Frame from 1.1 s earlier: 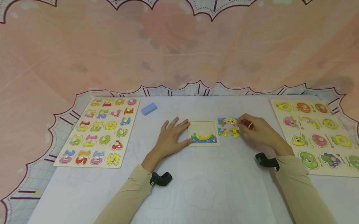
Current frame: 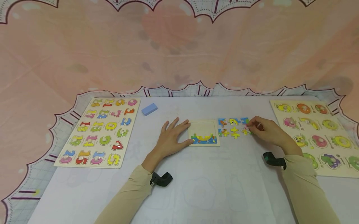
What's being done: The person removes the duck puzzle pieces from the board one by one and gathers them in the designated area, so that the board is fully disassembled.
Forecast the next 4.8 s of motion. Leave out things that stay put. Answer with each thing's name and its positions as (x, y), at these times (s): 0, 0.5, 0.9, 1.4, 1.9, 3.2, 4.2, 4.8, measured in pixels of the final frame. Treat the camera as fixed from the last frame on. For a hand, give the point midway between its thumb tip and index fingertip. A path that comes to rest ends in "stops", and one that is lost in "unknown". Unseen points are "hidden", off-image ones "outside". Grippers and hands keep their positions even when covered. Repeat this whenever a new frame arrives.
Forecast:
blue and green corner jigsaw piece: (195, 139) (195, 139) (195, 139) (195, 139) (196, 139) (204, 138) (224, 139) (224, 144)
right hand: (245, 128) (229, 128) (208, 134) (197, 139) (197, 138) (204, 136) (222, 139) (223, 142)

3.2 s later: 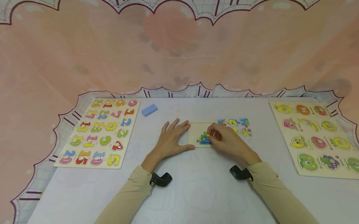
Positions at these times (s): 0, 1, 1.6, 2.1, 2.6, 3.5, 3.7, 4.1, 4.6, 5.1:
blue and green corner jigsaw piece: (204, 138) (223, 140) (224, 144) stops
yellow and blue edge jigsaw piece: (202, 142) (202, 142) (202, 142) (202, 142) (202, 142) (204, 140) (204, 141) (203, 141) (210, 140) (214, 139)
right hand: (204, 137) (221, 139) (223, 143) (222, 141) (206, 139) (204, 141) (204, 141) (203, 141) (210, 139) (216, 138)

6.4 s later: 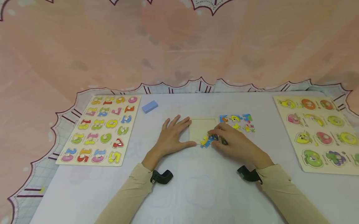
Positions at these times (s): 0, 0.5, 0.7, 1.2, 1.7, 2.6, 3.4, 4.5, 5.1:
yellow and blue edge jigsaw piece: (206, 142) (209, 140) (217, 135) (232, 133) (240, 139) (237, 141) stops
blue, green and yellow corner jigsaw piece: (213, 137) (213, 137) (213, 137) (213, 137) (213, 137) (213, 137) (213, 137) (214, 135) (225, 132)
right hand: (207, 139) (205, 141) (210, 137) (227, 136) (233, 138) (224, 136) (208, 136) (208, 135) (220, 134)

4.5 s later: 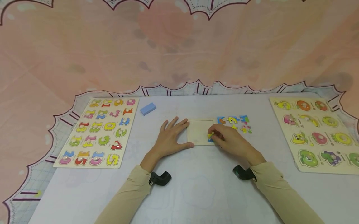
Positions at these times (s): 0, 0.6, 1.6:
blue, green and yellow corner jigsaw piece: (211, 136) (223, 133) hidden
right hand: (206, 136) (217, 135) unknown

